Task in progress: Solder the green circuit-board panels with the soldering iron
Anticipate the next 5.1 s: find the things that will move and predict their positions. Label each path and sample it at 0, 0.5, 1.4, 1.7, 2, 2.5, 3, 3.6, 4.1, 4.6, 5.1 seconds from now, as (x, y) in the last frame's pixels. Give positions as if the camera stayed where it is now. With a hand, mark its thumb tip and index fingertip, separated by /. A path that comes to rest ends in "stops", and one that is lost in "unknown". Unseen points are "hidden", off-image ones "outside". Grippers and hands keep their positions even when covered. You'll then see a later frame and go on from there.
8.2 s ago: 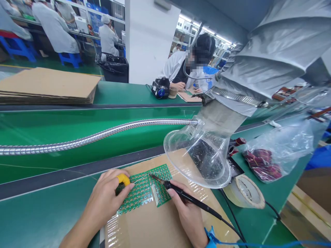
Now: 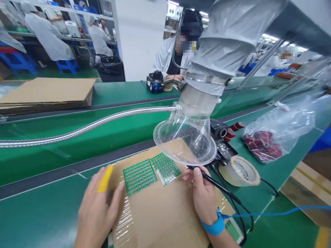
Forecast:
black soldering iron: (204, 176) (191, 180) (181, 178) stops
left hand: (118, 185)/(108, 167) (129, 188)/(122, 164) (159, 184)/(160, 186) (161, 184)/(157, 192) (164, 182)/(162, 184) (162, 180)/(156, 185) (159, 177)/(151, 187) (157, 177)/(151, 183) (159, 180)/(152, 193) (156, 176)/(150, 186) (157, 176)/(151, 186)
right hand: (196, 167)/(192, 164) (180, 180)/(180, 167) (173, 178)/(173, 162) (178, 177)/(175, 161) (177, 176)/(175, 160) (177, 176)/(176, 160) (172, 176)/(174, 161) (173, 176)/(175, 161) (172, 180)/(175, 162) (170, 179)/(176, 160) (169, 180)/(176, 161)

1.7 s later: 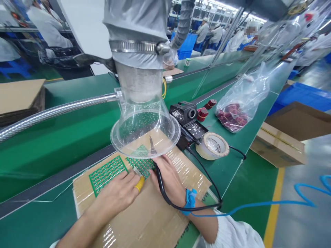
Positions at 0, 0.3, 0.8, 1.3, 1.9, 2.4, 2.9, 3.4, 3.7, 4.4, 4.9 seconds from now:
left hand: (136, 183)/(134, 190) (139, 179)/(139, 181) (138, 177)/(134, 183) (135, 174)/(128, 187) (134, 175)/(129, 183) (136, 177)/(130, 193) (133, 174)/(128, 186) (135, 173)/(130, 186) (135, 173)/(131, 184) (134, 171)/(131, 180) (134, 172)/(133, 179)
right hand: (154, 169)/(147, 154) (153, 168)/(148, 154) (153, 168)/(149, 153) (148, 170)/(147, 155) (149, 170)/(147, 154) (148, 174)/(147, 156) (146, 174)/(148, 154) (146, 175)/(149, 154) (146, 174)/(148, 154) (146, 174)/(148, 154) (151, 168)/(147, 156)

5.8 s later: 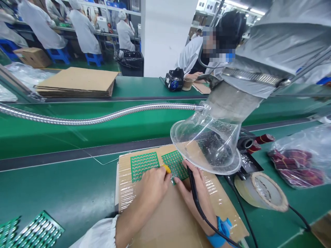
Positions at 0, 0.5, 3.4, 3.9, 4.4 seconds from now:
black soldering iron: (191, 176) (191, 178) hidden hidden (221, 195)
thin solder wire: (103, 164) (103, 164) hidden hidden (126, 205)

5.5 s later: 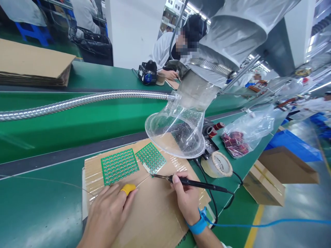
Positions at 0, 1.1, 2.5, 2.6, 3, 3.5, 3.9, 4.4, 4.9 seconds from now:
black soldering iron: (186, 182) (185, 179) (179, 172) (177, 172) (172, 172) (169, 173) (165, 169) stops
thin solder wire: (106, 197) (106, 195) (61, 188) stops
left hand: (133, 191)/(130, 194) (134, 189)/(131, 191) (142, 166)/(138, 174) (145, 167)/(140, 174) (144, 165)/(140, 173) (146, 163)/(144, 166) (145, 163)/(146, 164) (144, 162)/(144, 166) (144, 163)/(143, 165)
right hand: (174, 174)/(174, 178) (175, 172)/(173, 174) (170, 165)/(166, 161) (169, 165)/(165, 161) (166, 167)/(160, 159) (165, 169)/(159, 157) (160, 170)/(157, 154) (161, 170)/(154, 152) (159, 170)/(155, 151)

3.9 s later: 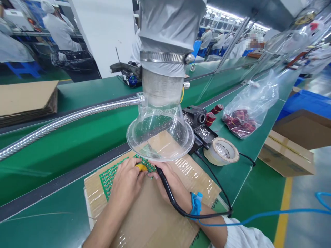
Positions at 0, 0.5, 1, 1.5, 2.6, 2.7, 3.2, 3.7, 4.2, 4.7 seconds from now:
black soldering iron: (160, 173) (158, 172) (158, 173) (157, 171) (159, 173) (158, 171) (157, 173) (166, 171) (181, 169) (181, 171)
thin solder wire: (70, 213) (70, 213) (70, 213) (70, 213) (70, 213) (70, 213) (70, 213) (86, 212) (105, 206) (106, 206)
left hand: (143, 170)/(145, 169) (142, 169)/(143, 172) (143, 169)/(142, 171) (142, 168)/(140, 171) (140, 166)/(142, 167) (141, 166)/(143, 167) (137, 166)/(143, 162) (131, 192)/(127, 187) (131, 193)/(126, 203) (134, 192)/(130, 197)
right hand: (157, 174)/(149, 160) (158, 174)/(145, 159) (156, 175)/(146, 157) (160, 179)/(147, 156) (156, 174)/(147, 160) (156, 173)/(148, 160) (159, 176)/(146, 160) (156, 170)/(152, 161) (172, 164)/(171, 166) (168, 167)/(167, 172)

